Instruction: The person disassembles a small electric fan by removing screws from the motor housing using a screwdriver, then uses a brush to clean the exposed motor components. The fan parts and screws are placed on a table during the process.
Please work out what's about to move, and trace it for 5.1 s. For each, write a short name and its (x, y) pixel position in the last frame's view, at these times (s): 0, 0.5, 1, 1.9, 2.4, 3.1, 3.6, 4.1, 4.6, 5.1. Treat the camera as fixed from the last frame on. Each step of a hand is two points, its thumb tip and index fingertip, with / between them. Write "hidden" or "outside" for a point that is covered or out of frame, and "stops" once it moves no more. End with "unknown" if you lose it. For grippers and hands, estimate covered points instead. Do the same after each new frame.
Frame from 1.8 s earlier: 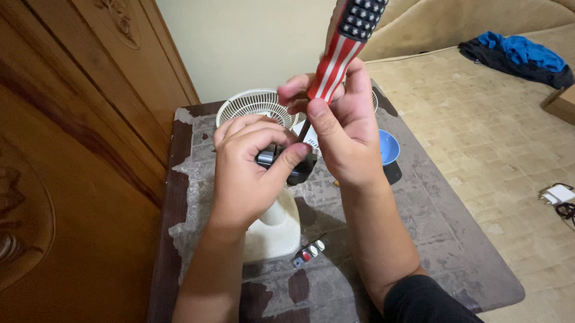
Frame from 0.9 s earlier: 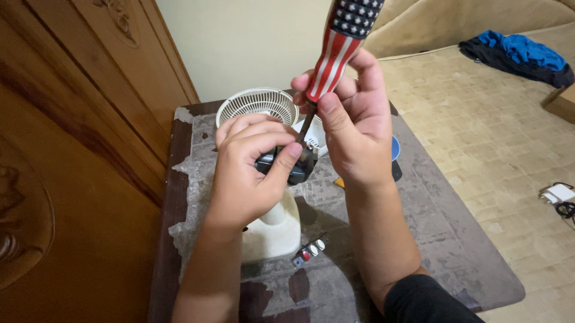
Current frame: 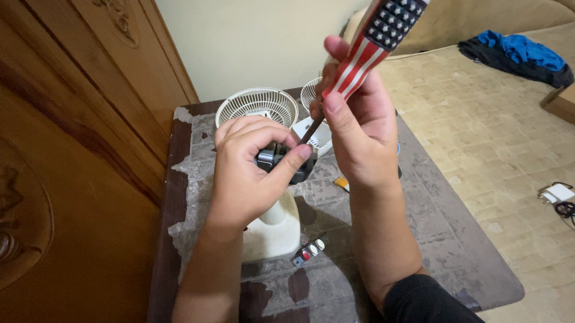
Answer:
stars-and-stripes screwdriver: (350, 76) (341, 72) (341, 79) (369, 90) (360, 82) (367, 87) (367, 86) (368, 87) (371, 86) (376, 84)
left hand: (307, 152)/(291, 150) (305, 152)/(294, 149) (296, 173)/(293, 146) (296, 180)/(285, 159) (295, 179)/(285, 156) (293, 178)/(285, 157) (289, 177)/(286, 157) (284, 170)/(286, 155) (287, 167)/(285, 158) (292, 166)/(287, 156)
right hand: (327, 97)/(335, 49) (335, 93)/(341, 45) (351, 89)/(357, 42) (386, 76)/(378, 55) (387, 78)/(393, 30) (382, 72)/(394, 23) (379, 77)/(393, 27) (382, 75)/(397, 23) (386, 75)/(409, 15) (392, 78)/(417, 20)

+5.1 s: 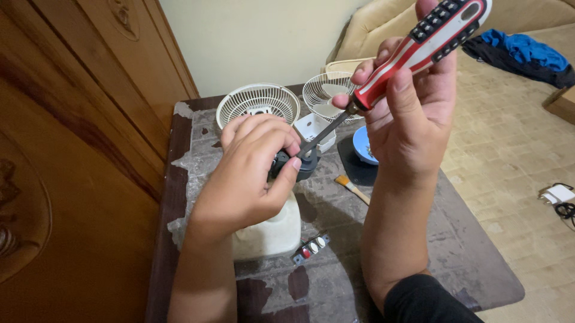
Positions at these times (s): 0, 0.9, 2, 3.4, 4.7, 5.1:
stars-and-stripes screwdriver: (383, 83) (397, 75) (339, 71) (425, 131) (436, 137) (429, 110)
fan motor on white stand: (282, 162) (286, 158) (285, 154) (293, 152) (299, 152) (308, 159)
small metal screw: hidden (301, 142) (285, 117) (369, 145) hidden hidden
left hand: (296, 165)/(291, 154) (302, 150)/(294, 142) (308, 140)/(284, 114) (321, 173)/(293, 112) (325, 175)/(301, 115) (333, 179)/(314, 124)
right hand: (400, 77)/(426, 18) (418, 61)/(496, 12) (364, 52)/(373, 33) (434, 126)/(473, 113) (449, 139)/(508, 115) (452, 108)/(493, 78)

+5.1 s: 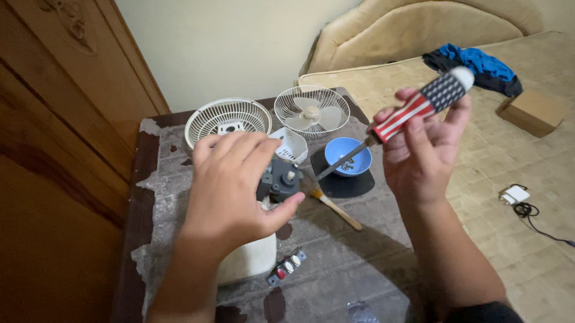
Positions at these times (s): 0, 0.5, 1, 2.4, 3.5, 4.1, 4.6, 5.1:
stars-and-stripes screwdriver: (394, 125) (370, 90) (367, 96) (367, 97) (378, 104) (363, 109) (312, 90) (264, 89)
fan motor on white stand: (272, 181) (276, 181) (277, 180) (278, 181) (279, 181) (256, 180) (250, 182) (244, 185)
small metal screw: hidden hidden (303, 168) (303, 169) (303, 167) (277, 166) stops
left hand: (299, 200)/(277, 144) (300, 202)/(284, 146) (302, 202)/(283, 147) (303, 204)/(284, 147) (305, 201)/(285, 146) (285, 205)/(268, 152) (285, 205)/(259, 154) (272, 195)/(252, 148)
right hand: (414, 123)/(450, 92) (391, 83)/(411, 46) (387, 87)/(410, 52) (387, 88)/(417, 47) (400, 101)/(412, 44) (386, 112)/(409, 54) (329, 85)/(344, 34) (276, 86)/(280, 33)

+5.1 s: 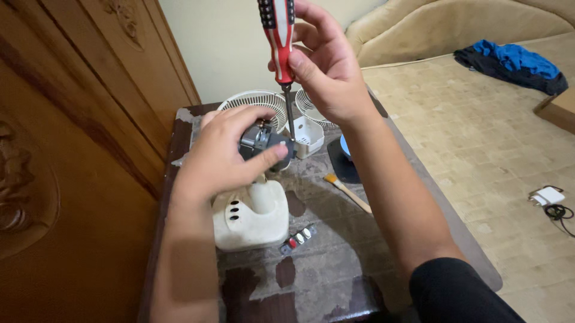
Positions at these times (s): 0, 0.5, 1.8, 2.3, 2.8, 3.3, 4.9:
stars-and-stripes screwdriver: (283, 61) (321, 67) (308, 58) (307, 62) (306, 63) (301, 63) (259, 63)
fan motor on white stand: (264, 147) (269, 149) (269, 149) (269, 149) (269, 149) (270, 152) (253, 157)
small metal screw: (293, 141) (293, 141) (293, 141) (292, 140) (291, 140) (290, 139) (281, 142)
left hand: (287, 152)/(272, 113) (296, 6)/outside outside outside outside/(329, 1) outside outside/(249, 9)
right hand: (293, 58)/(298, 13) (334, 62)/(346, 46) (299, 120)/(285, 137) (297, 133)/(287, 145) (295, 137)/(288, 144) (285, 162)/(274, 145) (271, 176)/(269, 149)

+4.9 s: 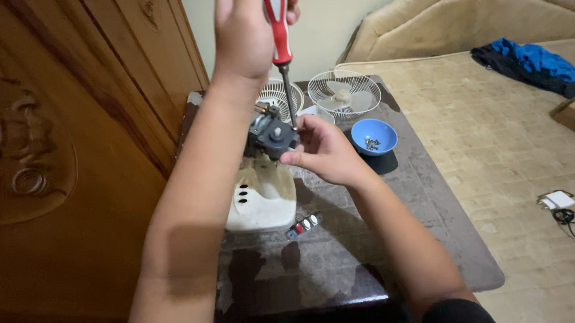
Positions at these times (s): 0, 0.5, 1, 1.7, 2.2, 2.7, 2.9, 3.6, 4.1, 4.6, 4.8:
stars-and-stripes screwdriver: (281, 47) (245, 45) (204, 43) (170, 47) (190, 47) (198, 48) (195, 44) (197, 38) (202, 36) stops
fan motor on white stand: (270, 137) (248, 134) (230, 135) (224, 131) (222, 132) (222, 137) (223, 137) (224, 136) (227, 135) stops
small metal screw: (295, 129) (273, 126) (249, 124) (242, 127) (242, 127) (243, 126) (244, 126) (247, 125) (246, 122) (246, 121) (249, 120)
right hand: (284, 160)/(283, 134) (260, 155)/(271, 123) (252, 154)/(248, 115) (248, 128)/(240, 114) (251, 125)/(243, 117) (249, 131)/(246, 116) (251, 131)/(252, 121) (255, 129)/(248, 99) (257, 127)/(262, 121) (257, 125)/(261, 116) (257, 123)/(262, 115)

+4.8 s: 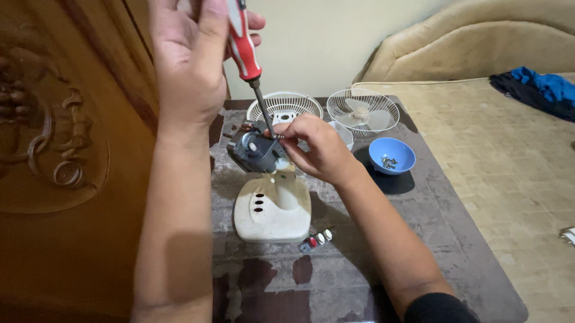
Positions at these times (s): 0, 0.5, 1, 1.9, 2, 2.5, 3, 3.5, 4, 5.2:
stars-and-stripes screwdriver: (247, 63) (235, 65) (242, 64) (241, 63) (242, 62) (237, 64) (238, 69) (234, 68) (240, 69) (244, 62)
left hand: (221, 6)/outside (209, 15)/outside (216, 17)/outside (214, 13)/outside (223, 15)/outside (203, 7)/outside (221, 16)/outside (219, 20)/outside (226, 28)/outside (238, 39)/outside

